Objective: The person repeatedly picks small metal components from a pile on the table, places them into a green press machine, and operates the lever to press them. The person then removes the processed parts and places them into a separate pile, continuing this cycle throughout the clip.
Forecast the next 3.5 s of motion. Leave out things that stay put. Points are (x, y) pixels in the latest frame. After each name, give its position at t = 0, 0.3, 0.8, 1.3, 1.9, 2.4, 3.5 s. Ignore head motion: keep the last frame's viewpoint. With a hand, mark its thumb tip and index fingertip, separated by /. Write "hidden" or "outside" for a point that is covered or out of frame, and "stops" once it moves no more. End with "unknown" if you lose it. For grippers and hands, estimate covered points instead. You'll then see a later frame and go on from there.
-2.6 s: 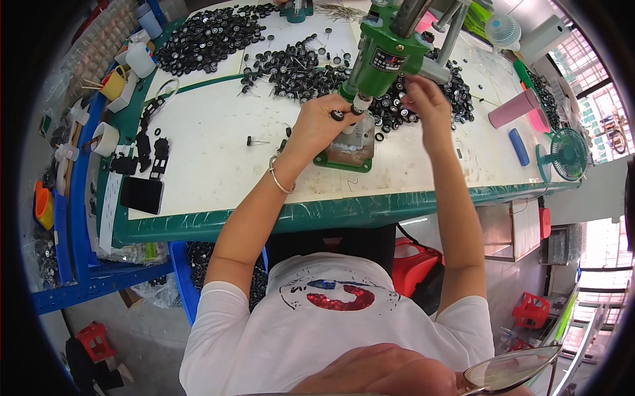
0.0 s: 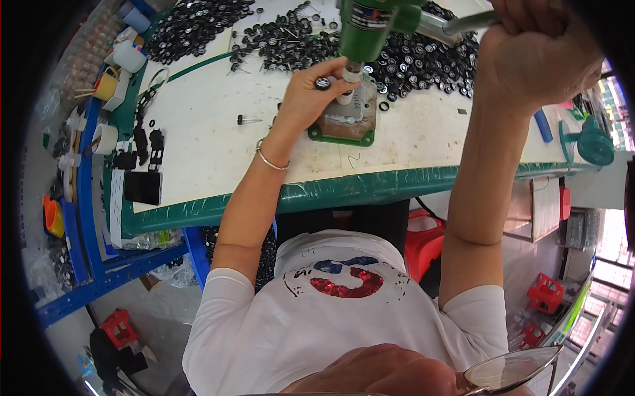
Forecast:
metal press lever: (481, 20) outside outside outside outside outside (477, 17)
bunch of black toy wheels on axles: (322, 83) (336, 78) (224, 117) (252, 98) (308, 78) (337, 79) (334, 83)
black toy wheel with axle: (243, 120) (243, 120) (254, 108) (265, 98) (328, 74) (357, 77) hidden
small black toy wheel: hidden hidden hidden (383, 84) (349, 88) hidden hidden
left hand: (352, 86)/(352, 71) (359, 80)/(362, 64) (247, 110)/(235, 116) (268, 107)/(267, 90) (331, 83)/(328, 78) (360, 86)/(356, 77) (357, 89)/(355, 77)

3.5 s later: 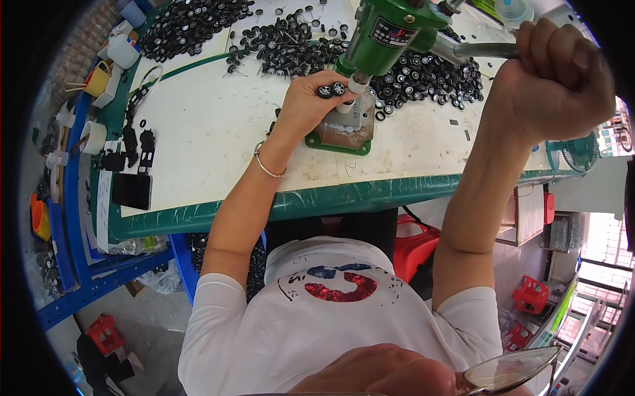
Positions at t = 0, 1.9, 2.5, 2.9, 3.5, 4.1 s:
metal press lever: (501, 49) (464, 8) stops
bunch of black toy wheels on axles: (331, 90) (264, 96) (277, 84) (296, 80) (320, 80) (329, 80)
small black toy wheel: hidden (361, 100) (345, 97) stops
left hand: (355, 98)/(353, 86) (281, 101)/(278, 94) (299, 88)/(301, 84) (322, 87)/(324, 83) (346, 90)/(340, 82) (356, 91)/(354, 84)

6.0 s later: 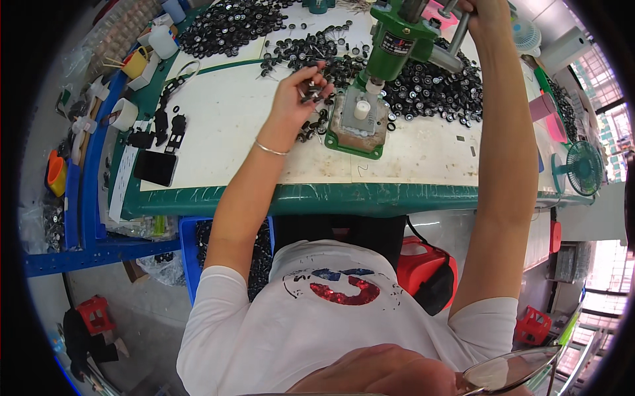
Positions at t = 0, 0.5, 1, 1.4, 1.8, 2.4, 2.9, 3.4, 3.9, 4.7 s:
metal press lever: (460, 30) (460, 29) (460, 29) (460, 29) (460, 29) (467, 30) (459, 35) (468, 41) (458, 32) (458, 30)
bunch of black toy wheels on axles: (312, 90) (303, 102) (298, 91) (322, 91) (332, 92) (350, 89) (345, 93) (344, 91) (294, 97) (311, 108)
small black toy wheel: hidden hidden (391, 117) (377, 104) (363, 106) (364, 108) (364, 108) (363, 108) hidden hidden
left hand: (318, 70)/(321, 66) (309, 117)/(301, 110) (316, 99)/(316, 91) (346, 100)/(344, 97) (356, 102)/(354, 97) (371, 101)/(369, 94) (369, 104)/(366, 97) (368, 104)/(366, 89) (311, 84)/(312, 78) (312, 117)/(308, 107)
right hand: outside (404, 117)/(405, 110) (392, 119)/(395, 115) (378, 100)/(379, 103) (375, 95)/(374, 97) outside outside (538, 7)/(527, 35) outside (392, 120)/(392, 116)

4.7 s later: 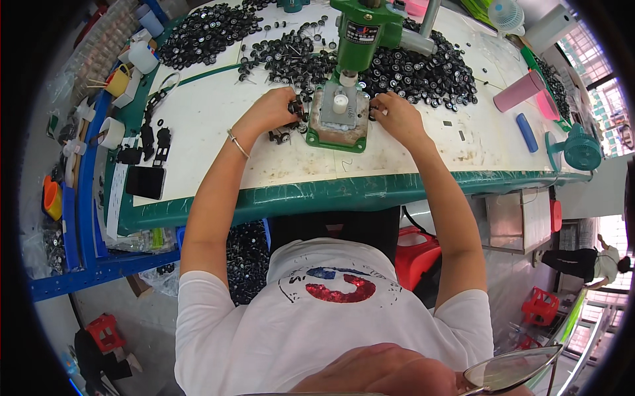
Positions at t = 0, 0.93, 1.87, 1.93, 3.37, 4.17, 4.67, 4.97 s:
bunch of black toy wheels on axles: (295, 106) (304, 87) (327, 86) (328, 86) (319, 88) (324, 84) (222, 158) hidden
small black toy wheel: (373, 113) (341, 99) (343, 103) (343, 103) (343, 103) (342, 101) hidden hidden
left hand: (296, 115)/(291, 105) (327, 93)/(324, 92) (351, 95)/(349, 84) (351, 95)/(349, 84) (343, 99)/(341, 89) (346, 95)/(342, 83) (237, 162)/(239, 156) (225, 269)/(221, 260)
right hand: (376, 111)/(376, 107) (344, 94)/(343, 95) outside outside unknown

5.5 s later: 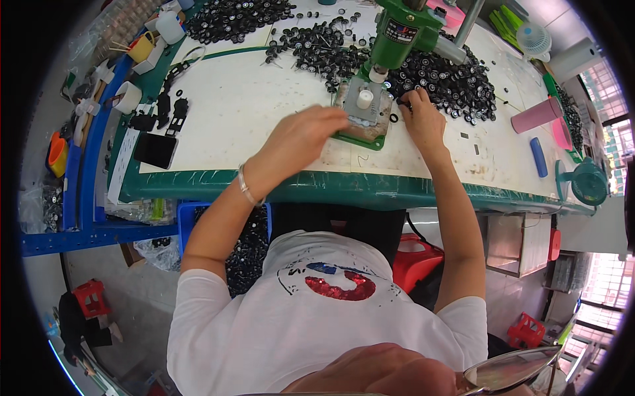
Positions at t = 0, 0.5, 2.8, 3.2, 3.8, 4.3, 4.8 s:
metal press lever: (470, 20) (470, 20) (465, 33) (464, 34) (464, 31) (470, 27) (470, 27)
small bunch of black toy wheels on axles: hidden (315, 108) (367, 93) (368, 95) (366, 83) (295, 100) (293, 100)
left hand: (326, 133)/(337, 128) (307, 110)/(307, 109) (372, 91)/(370, 85) (371, 94)/(368, 88) (371, 88)/(374, 79) (311, 109)/(308, 102) (299, 106)/(297, 102)
right hand: (404, 106)/(408, 101) (369, 102)/(367, 90) unknown

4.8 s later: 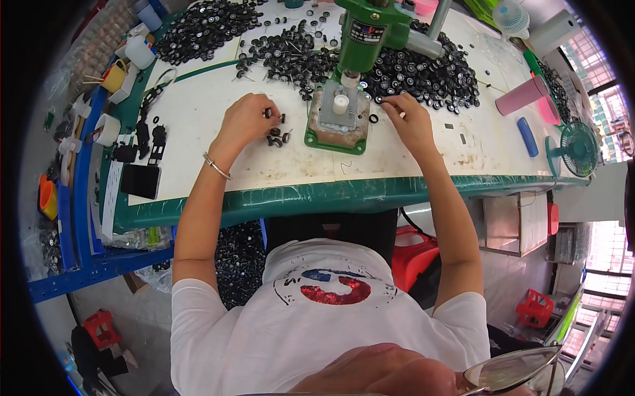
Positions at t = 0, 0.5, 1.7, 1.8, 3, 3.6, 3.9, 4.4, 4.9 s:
small bunch of black toy wheels on axles: (268, 113) (309, 94) (321, 91) (321, 92) (256, 105) (291, 91) (290, 85) (330, 90) (332, 90)
small black toy wheel: (379, 100) (342, 100) (342, 103) (342, 103) hidden hidden hidden hidden hidden
small black toy wheel: hidden hidden hidden hidden hidden (365, 93) (342, 99) stops
left hand: (275, 118)/(272, 115) (331, 100)/(330, 96) (349, 96)/(348, 90) (347, 98)/(347, 90) (275, 122)/(279, 111) (306, 102)/(304, 96) (314, 90)/(312, 87) (352, 98)/(345, 94) (356, 97)/(353, 89)
right hand: (385, 108)/(384, 103) (346, 96)/(343, 93) unknown

